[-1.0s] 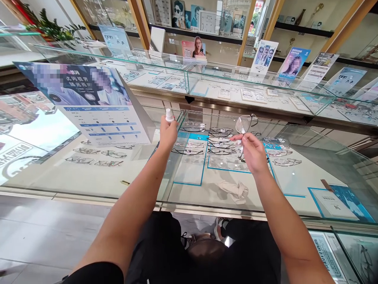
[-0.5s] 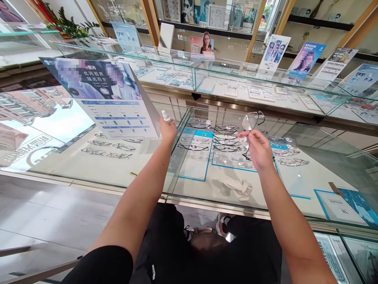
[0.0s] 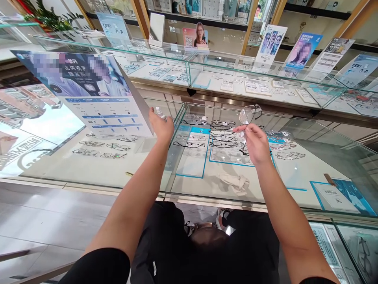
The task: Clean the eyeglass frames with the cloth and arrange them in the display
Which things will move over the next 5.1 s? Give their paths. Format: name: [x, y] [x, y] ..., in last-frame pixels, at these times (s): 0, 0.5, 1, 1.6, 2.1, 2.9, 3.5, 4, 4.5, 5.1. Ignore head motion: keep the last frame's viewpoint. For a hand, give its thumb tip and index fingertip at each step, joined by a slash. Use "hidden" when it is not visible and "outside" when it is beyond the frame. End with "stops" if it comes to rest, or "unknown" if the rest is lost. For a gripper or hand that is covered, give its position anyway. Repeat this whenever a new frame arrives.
thin-rimmed eyeglasses with tag: [247, 126] [253, 121] [251, 121] [252, 121] [247, 125] [232, 137] [226, 137] [228, 135] [227, 136] [224, 138]
beige cleaning cloth: [234, 183] [234, 183] [234, 177] [221, 157] [214, 130] [214, 133] [218, 131] [216, 129] [219, 130] [219, 135]
left hand: [169, 118]/[154, 107] [242, 184]/[230, 176] [234, 174]/[234, 174] [223, 144]/[223, 147] [217, 135]/[219, 126] [212, 128]/[215, 128] [218, 132]/[223, 126] [216, 134]/[219, 122] [216, 131]/[217, 122] [221, 133]/[221, 133]
right hand: [246, 128]/[242, 132] [250, 124]/[244, 130] [249, 124]/[242, 129] [250, 124]/[244, 130] [244, 127]/[242, 136] [229, 137]/[226, 144] [225, 140]/[222, 147] [228, 137]/[225, 144] [226, 140]/[226, 148] [223, 144]/[222, 152]

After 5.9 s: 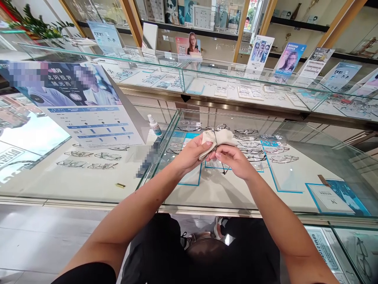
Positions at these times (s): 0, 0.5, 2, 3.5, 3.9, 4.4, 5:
thin-rimmed eyeglasses with tag: [217, 146] [215, 146] [228, 89] [228, 97] [228, 97] [227, 96] [230, 94]
beige cleaning cloth: [217, 140] [214, 143] [219, 91] [219, 89] [217, 89] [219, 88] [214, 91]
left hand: [215, 142]/[213, 147] [215, 139]/[212, 143] [235, 83]/[227, 91] [228, 92]/[223, 90] [224, 90]/[221, 92] [225, 91]/[222, 89] [209, 64]/[216, 81]
right hand: [215, 154]/[211, 161] [213, 152]/[209, 159] [223, 109]/[218, 120] [223, 104]/[220, 114] [225, 102]/[221, 114] [223, 102]/[219, 113] [230, 93]/[222, 103]

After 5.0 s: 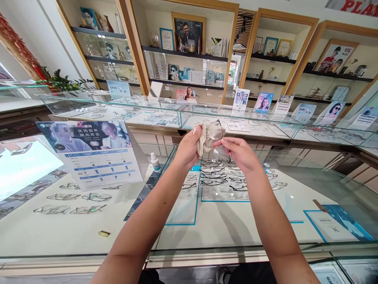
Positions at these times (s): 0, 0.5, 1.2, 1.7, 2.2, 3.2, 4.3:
thin-rimmed eyeglasses with tag: [220, 139] [227, 134] [227, 133] [223, 131] stops
beige cleaning cloth: [209, 136] [212, 146] [221, 150] [216, 149] [217, 150] stops
left hand: [205, 123]/[210, 129] [215, 133]/[221, 141] [228, 148]/[226, 147] [220, 134]/[218, 147] [225, 141]/[223, 144] [225, 139]/[224, 143] [223, 139]/[220, 148]
right hand: [220, 140]/[215, 145] [228, 133]/[224, 134] [226, 132]/[222, 135] [219, 138]/[214, 135] [223, 136]/[216, 132] [222, 135]/[220, 138] [222, 135]/[221, 138]

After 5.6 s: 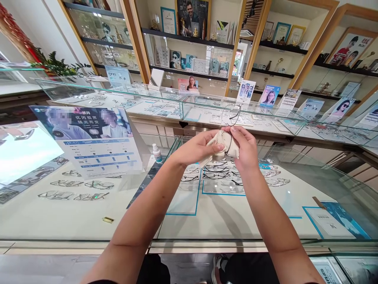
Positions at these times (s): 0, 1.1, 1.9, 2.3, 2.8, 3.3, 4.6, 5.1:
thin-rimmed eyeglasses with tag: [231, 126] [250, 146] [238, 155] [251, 149] [241, 157] [237, 157] [219, 157] [216, 159]
beige cleaning cloth: [224, 145] [229, 193] [219, 171] [224, 180] [230, 204] stops
left hand: [229, 147]/[227, 145] [236, 178]/[228, 185] [220, 162]/[225, 163] [227, 169]/[226, 176] [235, 185]/[236, 178] [216, 162]/[221, 158] [214, 163]/[219, 153] [205, 154]/[203, 146]
right hand: [231, 127]/[228, 131] [251, 149]/[247, 150] [223, 159]/[221, 162] [238, 151]/[237, 155] [237, 156]/[238, 158] [238, 158]/[237, 158] [226, 160]/[225, 161] [221, 163]/[220, 164]

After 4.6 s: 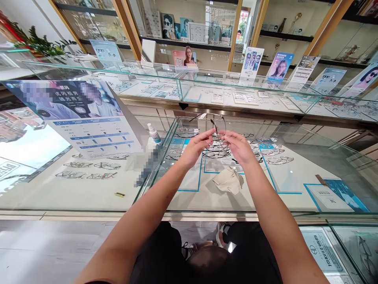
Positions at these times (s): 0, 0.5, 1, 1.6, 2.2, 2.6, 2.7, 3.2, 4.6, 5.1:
thin-rimmed eyeglasses with tag: [216, 134] [213, 137] [212, 137] [215, 136] [210, 134] [208, 131] [207, 128] [192, 134] [209, 122] [213, 126]
left hand: [211, 140]/[216, 131] [201, 132]/[199, 123] [208, 136]/[209, 135] [210, 137]/[215, 136] [214, 140]/[213, 143] [206, 135]/[205, 138] [203, 133]/[202, 136] [186, 138]/[186, 139] [213, 123]/[211, 124] [215, 121]/[213, 124]
right hand: [224, 137]/[223, 139] [218, 141]/[218, 142] [217, 143]/[217, 144] [217, 141]/[217, 141] [214, 141]/[212, 139] [223, 136]/[230, 145] [226, 133]/[238, 145] [221, 134]/[233, 149] [221, 139]/[219, 135] [229, 133]/[225, 131]

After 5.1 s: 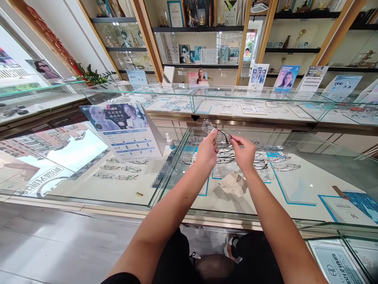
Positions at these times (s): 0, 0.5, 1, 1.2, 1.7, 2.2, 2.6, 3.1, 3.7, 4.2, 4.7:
thin-rimmed eyeglasses with tag: [218, 133] [220, 124] [226, 100] [221, 99] [223, 101] [221, 101] [221, 100] [221, 101] [221, 101] [225, 104] [221, 109]
left hand: [219, 129]/[218, 132] [211, 134]/[199, 110] [213, 110]/[201, 89] [212, 108]/[200, 87] [214, 109]/[202, 87] [215, 109]/[201, 88] [215, 109]/[201, 89] [216, 109]/[202, 90] [216, 109]/[201, 90] [223, 117]/[215, 92] [219, 118]/[211, 106]
right hand: [232, 139]/[229, 138] [242, 126]/[241, 124] [256, 109]/[253, 91] [244, 114]/[247, 91] [240, 113]/[246, 93] [239, 112]/[246, 93] [240, 112]/[246, 93] [240, 112]/[246, 93] [240, 112]/[245, 93] [239, 110]/[237, 104] [228, 118]/[228, 121]

